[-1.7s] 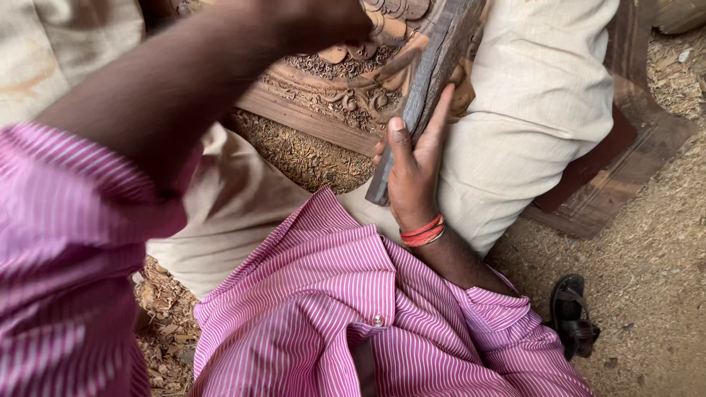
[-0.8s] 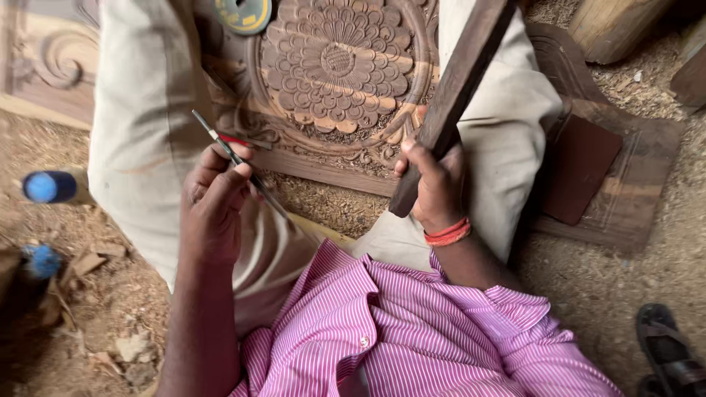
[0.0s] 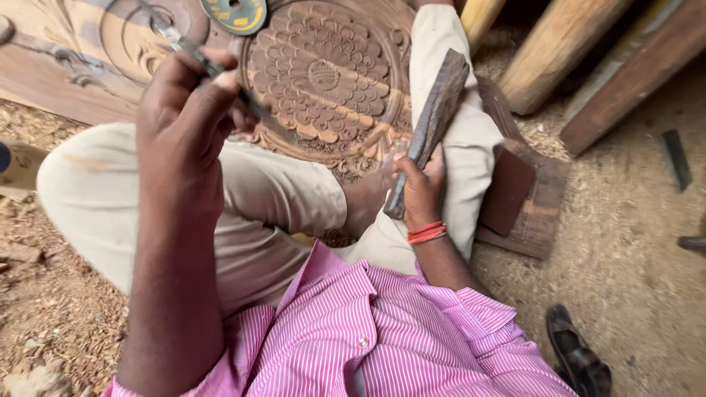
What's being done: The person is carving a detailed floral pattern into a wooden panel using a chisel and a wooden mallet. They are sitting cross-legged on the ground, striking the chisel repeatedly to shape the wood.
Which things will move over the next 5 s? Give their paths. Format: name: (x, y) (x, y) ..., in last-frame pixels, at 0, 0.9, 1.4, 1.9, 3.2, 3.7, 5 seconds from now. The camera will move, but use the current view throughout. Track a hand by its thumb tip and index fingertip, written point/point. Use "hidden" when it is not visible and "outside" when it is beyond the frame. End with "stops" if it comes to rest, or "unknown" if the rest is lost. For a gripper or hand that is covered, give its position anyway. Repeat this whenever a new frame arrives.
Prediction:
dark wooden mallet stick: (428, 130) (484, 89) (433, 131) (428, 111) (433, 100) (425, 97) (435, 64)
thin metal chisel: (204, 63) (305, 19) (388, 3) (366, 49) (351, 57) (350, 66) hidden
left hand: (230, 77)/(230, 56) (321, 20)/(316, 24) (394, 11)/(388, 8) (370, 61)/(362, 53) (346, 58)/(343, 45) (346, 67)/(341, 65) unknown
right hand: (401, 153)/(414, 132) (460, 122)/(453, 103) (416, 145)/(422, 140) (414, 130)/(418, 122) (408, 134)/(420, 116) (404, 127)/(423, 102) (415, 68)/(432, 47)

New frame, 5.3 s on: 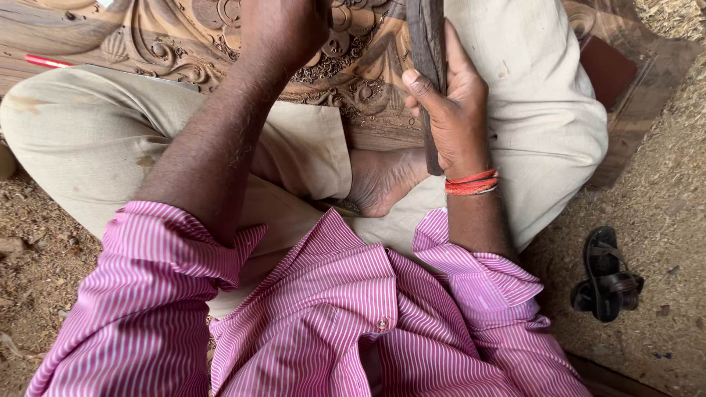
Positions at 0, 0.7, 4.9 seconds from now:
dark wooden mallet stick: (427, 46) (432, 37) (482, 36)
left hand: outside/(313, 5) (315, 2)/(312, 14) unknown
right hand: (406, 72)/(442, 15) (405, 71)/(459, 8) (455, 42)/(466, 32)

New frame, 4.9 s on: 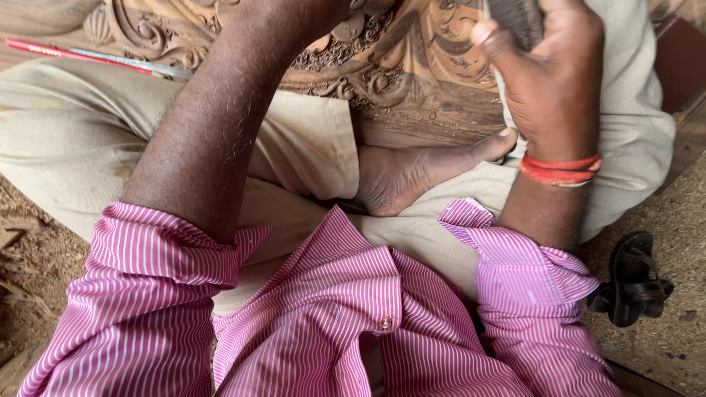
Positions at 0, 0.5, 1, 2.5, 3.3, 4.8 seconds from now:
dark wooden mallet stick: (514, 17) (512, 20) (466, 17) (470, 11) (491, 17) (464, 50)
right hand: (480, 24)/(495, 11) (465, 33)/outside (443, 71)/outside (449, 57)/outside (444, 63)/outside (423, 105)/(512, 40)

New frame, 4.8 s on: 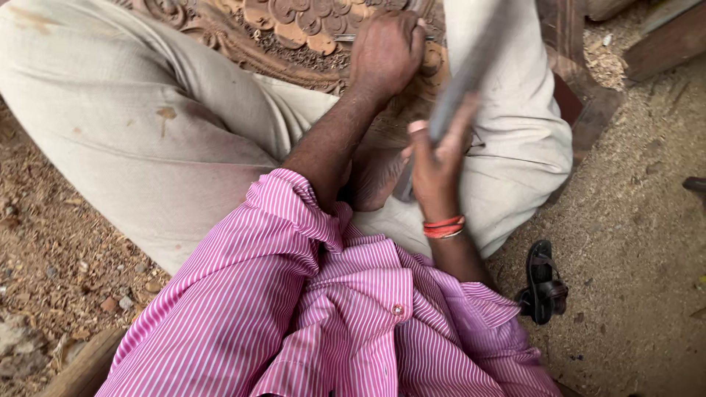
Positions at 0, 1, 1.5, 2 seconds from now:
dark wooden mallet stick: (455, 90) (451, 95) (467, 102) (455, 106)
thin metal chisel: (351, 39) (358, 32) outside outside
left hand: (421, 20)/(415, 34) (426, 35)/(414, 45) outside outside
right hand: (421, 124)/(482, 92) (412, 129)/(468, 107) (435, 131)/(478, 108) (420, 143)/(469, 108)

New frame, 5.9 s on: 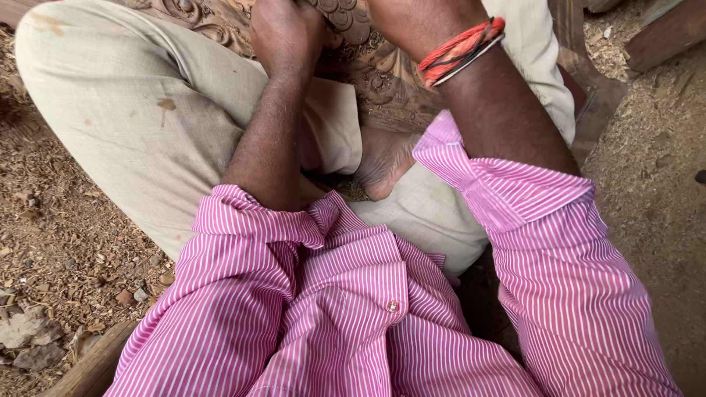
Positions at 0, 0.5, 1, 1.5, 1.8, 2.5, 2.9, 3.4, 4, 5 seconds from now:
dark wooden mallet stick: hidden hidden hidden hidden (439, 71) (435, 84) (432, 92) (434, 103) (438, 96) (461, 75)
thin metal chisel: hidden hidden (302, 8) (267, 3) outside outside outside outside (361, 30) outside
left hand: outside/(288, 5) (291, 4)/(291, 14) (286, 7)/(280, 6) outside/(291, 3) outside outside outside outside (374, 36)/(357, 25) outside

